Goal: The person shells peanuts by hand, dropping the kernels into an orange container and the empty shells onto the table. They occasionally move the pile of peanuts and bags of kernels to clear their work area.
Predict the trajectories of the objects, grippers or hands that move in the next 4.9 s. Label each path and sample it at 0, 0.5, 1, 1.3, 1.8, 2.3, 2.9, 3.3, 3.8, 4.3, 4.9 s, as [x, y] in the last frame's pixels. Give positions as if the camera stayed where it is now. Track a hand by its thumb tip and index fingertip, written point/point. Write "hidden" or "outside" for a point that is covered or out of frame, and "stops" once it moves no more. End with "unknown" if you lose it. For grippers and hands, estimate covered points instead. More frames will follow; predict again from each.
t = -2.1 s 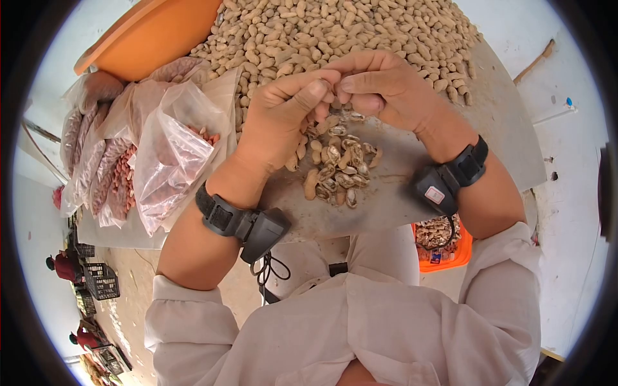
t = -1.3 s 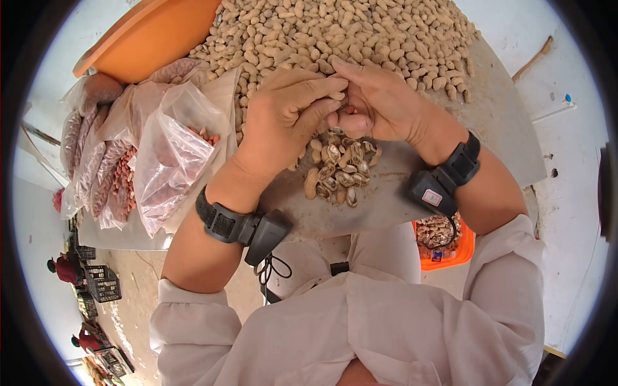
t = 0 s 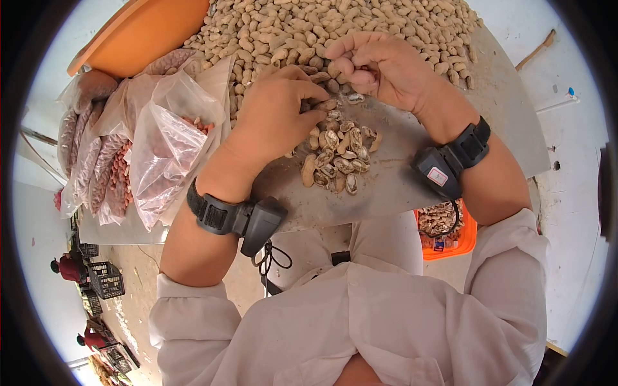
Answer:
peanut pod: hidden [316, 82] [323, 58] [319, 58] [317, 63] [322, 63] [314, 48] [304, 54] [312, 57] [313, 47] [324, 44]
left hand: [317, 113]/[325, 98] [322, 88]/[321, 79] [320, 74]/[321, 65] [321, 75]/[325, 67] [322, 75]/[324, 78] [324, 75]/[329, 79] [326, 60]/[339, 64] [313, 54]/[322, 59] [320, 69]/[324, 71] [311, 51]/[329, 65] [322, 54]/[340, 53]
right hand: [355, 62]/[333, 57] [347, 59]/[328, 59] [329, 60]/[321, 54] [326, 65]/[322, 59] [325, 66]/[324, 62] [327, 66]/[327, 61] [329, 51]/[298, 38] [329, 62]/[298, 39] [314, 67]/[296, 66] [329, 53]/[306, 43] [347, 34]/[319, 39]

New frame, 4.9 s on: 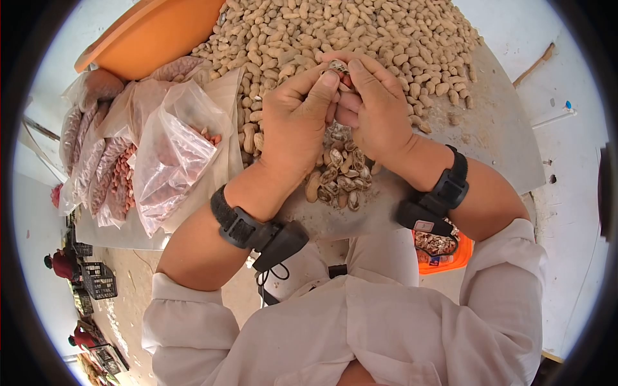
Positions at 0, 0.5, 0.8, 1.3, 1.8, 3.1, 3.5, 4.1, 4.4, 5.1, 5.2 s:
peanut pod: [337, 68] [340, 74] [372, 146] stops
peanut pod: hidden hidden hidden hidden [326, 84] [329, 88] [334, 81] [346, 92] [342, 136] hidden hidden
handful of red peanut kernels: [346, 82] [361, 83] [381, 73] [378, 76] hidden hidden [354, 89] [367, 94] [384, 112] hidden hidden
left hand: [333, 76]/[350, 76] [339, 90]/[338, 69] [351, 140]/[361, 118] [322, 110]/[329, 99] [328, 93]/[326, 79] [333, 97]/[333, 94] [331, 92]/[336, 73] [345, 122]/[352, 94] [334, 152]/[345, 135] [307, 156]/[315, 144] [308, 154]/[315, 143]
right hand: [358, 58]/[330, 60] [363, 54]/[339, 66] [373, 48]/[353, 45] [362, 54]/[348, 53] [339, 75]/[333, 78] [337, 79]/[323, 83] [349, 63]/[340, 80] [346, 61]/[345, 83] [342, 102]/[354, 114] [360, 44]/[356, 50] [362, 45]/[357, 53]

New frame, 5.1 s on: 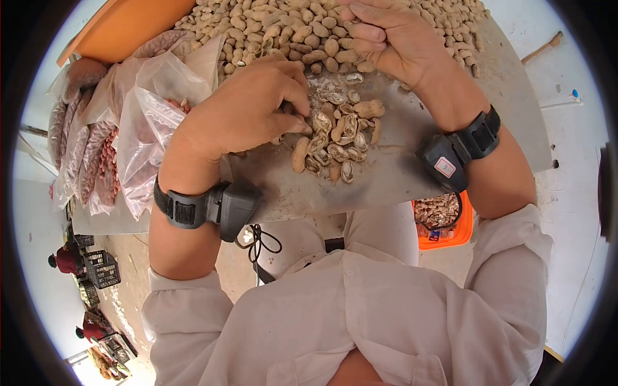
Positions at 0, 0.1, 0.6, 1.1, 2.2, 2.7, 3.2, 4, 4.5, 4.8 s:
peanut pod: [307, 124] [310, 124] [315, 32] [312, 44] [315, 25] [321, 41] hidden hidden hidden hidden
peanut pod: hidden hidden hidden hidden hidden hidden hidden [325, 110] [317, 43] [302, 33]
handful of red peanut kernels: hidden hidden hidden hidden [345, 52] [342, 54] [378, 28] [378, 31] [367, 36] [361, 40]
left hand: [293, 121]/[301, 107] [294, 119]/[301, 106] [299, 33]/[312, 44] [315, 54]/[317, 53] [309, 35]/[319, 33] [305, 43]/[319, 21] [331, 88]/[342, 68] [317, 125]/[335, 105] [318, 49]/[327, 38] [295, 30]/[309, 26]
right hand: outside/[346, 2] outside/[347, 4] [324, 34]/[311, 28] [318, 45]/[318, 43] [336, 18]/[319, 23] [341, 23]/[327, 36] outside/[352, 0] outside/[351, 3] [345, 6]/[325, 6] [315, 35]/[296, 25]

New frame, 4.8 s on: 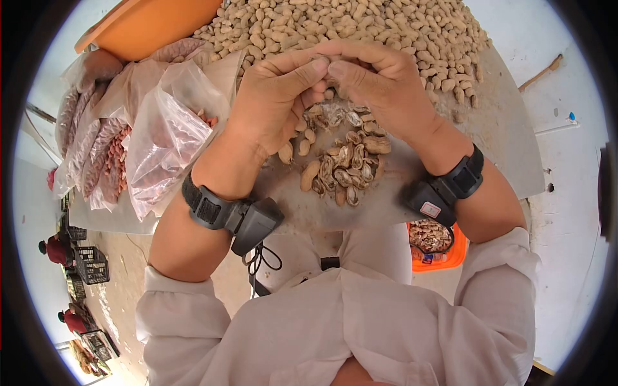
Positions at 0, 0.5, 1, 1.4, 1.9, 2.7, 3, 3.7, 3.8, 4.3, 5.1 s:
peanut pod: [324, 64] [324, 67] [333, 61] [340, 61] [346, 112] hidden hidden hidden hidden hidden hidden
peanut pod: hidden hidden hidden hidden hidden [343, 126] [327, 58] [336, 62] [337, 62] [330, 62] [342, 56]
handful of red peanut kernels: [374, 74] [364, 81] [354, 89] [355, 83] [385, 65] [383, 68] hidden hidden hidden hidden [368, 84]
left hand: [318, 60]/[330, 57] [319, 68]/[323, 72] [326, 69]/[331, 66] [326, 68]/[331, 56] [331, 115]/[343, 111] [337, 130]/[338, 122] [321, 64]/[330, 63] [327, 69]/[333, 63] [329, 72]/[335, 61] [330, 69]/[336, 67] [330, 69]/[337, 61]
right hand: [337, 67]/[319, 55] [334, 70]/[320, 55] [346, 57]/[324, 55] [354, 55]/[348, 69] [376, 28]/[367, 36] [371, 41]/[353, 38] [343, 63]/[326, 52] [350, 61]/[333, 57] [350, 59]/[340, 54] [342, 62]/[339, 58] [360, 43]/[350, 61]

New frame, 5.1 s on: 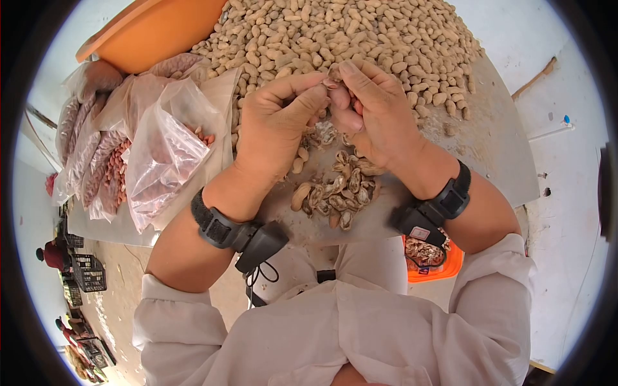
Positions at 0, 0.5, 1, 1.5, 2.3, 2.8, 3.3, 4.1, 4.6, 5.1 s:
peanut pod: [332, 77] [323, 77] [323, 76] [323, 78] [320, 84] [318, 83] [319, 83] [320, 83] [321, 79] [316, 75]
left hand: [320, 90]/[328, 81] [311, 85]/[321, 78] [311, 85]/[321, 78] [307, 87]/[319, 77] [311, 88]/[321, 86] [312, 87]/[324, 85] [314, 89]/[325, 84] [313, 90]/[325, 85] [313, 89]/[327, 86] [307, 83]/[321, 85]
right hand: [349, 64]/[339, 82] [342, 74]/[333, 80] [342, 72]/[331, 77] [342, 72]/[334, 79] [335, 81]/[329, 87] [334, 80]/[321, 80] [332, 79]/[323, 80] [335, 79]/[327, 82] [338, 75]/[328, 79] [335, 83]/[327, 79]

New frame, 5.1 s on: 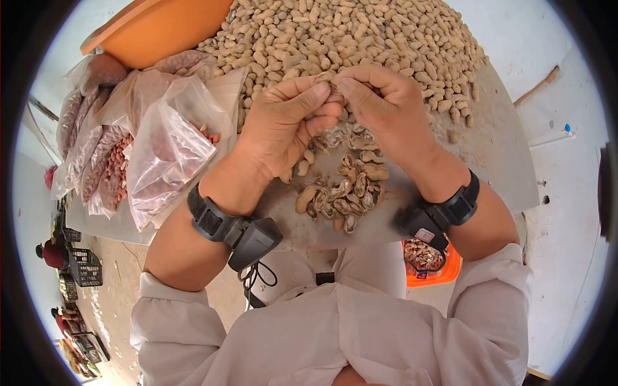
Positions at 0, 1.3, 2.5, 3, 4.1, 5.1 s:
peanut pod: [327, 78] [325, 77] [323, 79] [323, 82] [322, 91] hidden
handful of red peanut kernels: hidden [367, 95] [367, 94] [367, 92] [363, 91] [342, 46]
left hand: [318, 85]/[332, 88] [316, 87]/[326, 90] [317, 89]/[324, 86] [319, 89]/[326, 85] [308, 80]/[327, 87] [329, 97]/[336, 107]
right hand: [346, 87]/[337, 83] [339, 94]/[334, 86] [341, 91]/[336, 80] [340, 91]/[337, 85] [338, 92]/[332, 84] [313, 31]/[309, 39]

